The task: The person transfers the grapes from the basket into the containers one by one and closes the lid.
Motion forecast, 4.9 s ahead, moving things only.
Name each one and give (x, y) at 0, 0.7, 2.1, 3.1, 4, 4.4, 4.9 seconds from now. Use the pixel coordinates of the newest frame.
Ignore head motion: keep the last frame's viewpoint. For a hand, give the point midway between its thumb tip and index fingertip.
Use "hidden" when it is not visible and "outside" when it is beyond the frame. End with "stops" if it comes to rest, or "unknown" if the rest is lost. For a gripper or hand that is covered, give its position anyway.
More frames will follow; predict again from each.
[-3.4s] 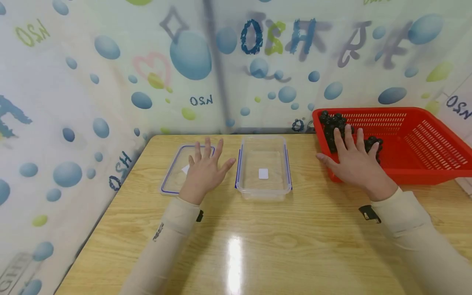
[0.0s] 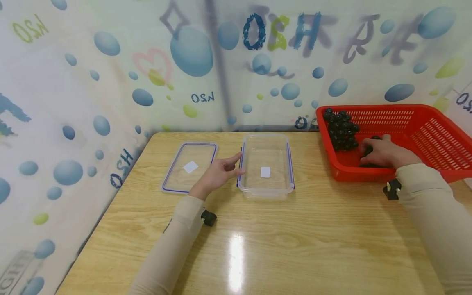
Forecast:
slender bunch of dark grapes: (369, 150) (354, 118) (273, 147) (265, 157) stops
right hand: (358, 157) (341, 124) (265, 153) (258, 160) (263, 162) stops

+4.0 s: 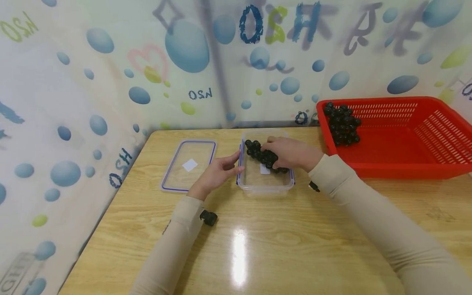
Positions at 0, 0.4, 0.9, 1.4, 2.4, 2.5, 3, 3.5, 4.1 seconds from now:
right hand: (263, 159) (262, 155) (263, 156) (309, 112) unknown

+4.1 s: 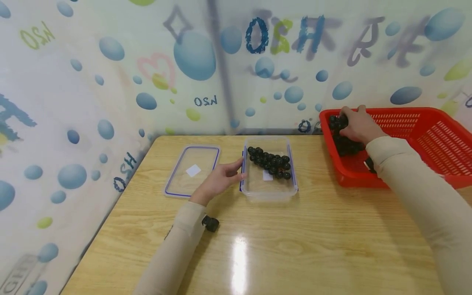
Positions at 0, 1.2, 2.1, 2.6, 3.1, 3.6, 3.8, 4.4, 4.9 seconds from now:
plump bunch of dark grapes: (344, 135) (323, 114) (274, 155) (265, 163) (264, 169) (268, 174) stops
right hand: (337, 124) (313, 100) (260, 142) (250, 156) (249, 164) (255, 170) (256, 172) (257, 170) (247, 167)

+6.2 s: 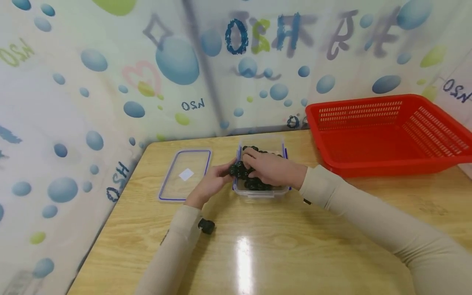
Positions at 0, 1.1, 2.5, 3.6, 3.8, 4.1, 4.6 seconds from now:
plump bunch of dark grapes: (253, 175) (256, 175) (255, 179) (243, 179) stops
left hand: (232, 168) (232, 168) (233, 167) (230, 167) (210, 158) (173, 153) (152, 163)
right hand: (242, 173) (229, 176) (238, 182) (239, 183) (225, 173) (194, 156) (197, 162)

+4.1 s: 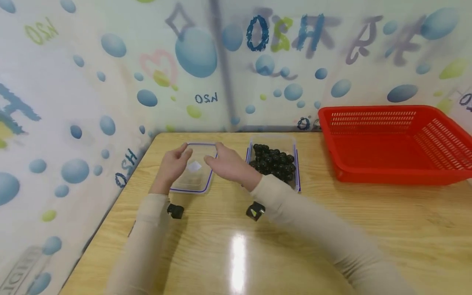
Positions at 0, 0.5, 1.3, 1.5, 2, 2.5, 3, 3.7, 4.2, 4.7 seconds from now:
clear plastic lid with blue rim: (194, 167) (194, 167) (195, 163) (202, 154) (249, 145) (272, 153) (273, 154) (274, 140) (276, 128) (279, 112)
left hand: (186, 145) (163, 153) (166, 153) (172, 145) (217, 134) (243, 141) (243, 142) (246, 134) (244, 123) (243, 117)
right hand: (208, 149) (208, 156) (208, 150) (214, 140) (265, 132) (292, 137) (293, 136) (298, 123) (303, 116) (312, 104)

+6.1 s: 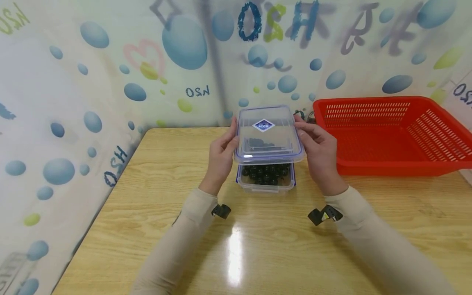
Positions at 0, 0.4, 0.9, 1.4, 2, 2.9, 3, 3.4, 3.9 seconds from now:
clear plastic lid with blue rim: (268, 133) (268, 150) (267, 154) stops
left hand: (233, 128) (240, 144) (241, 150) stops
right hand: (294, 125) (290, 144) (288, 151) (286, 151) (289, 152) (292, 152) (291, 151) stops

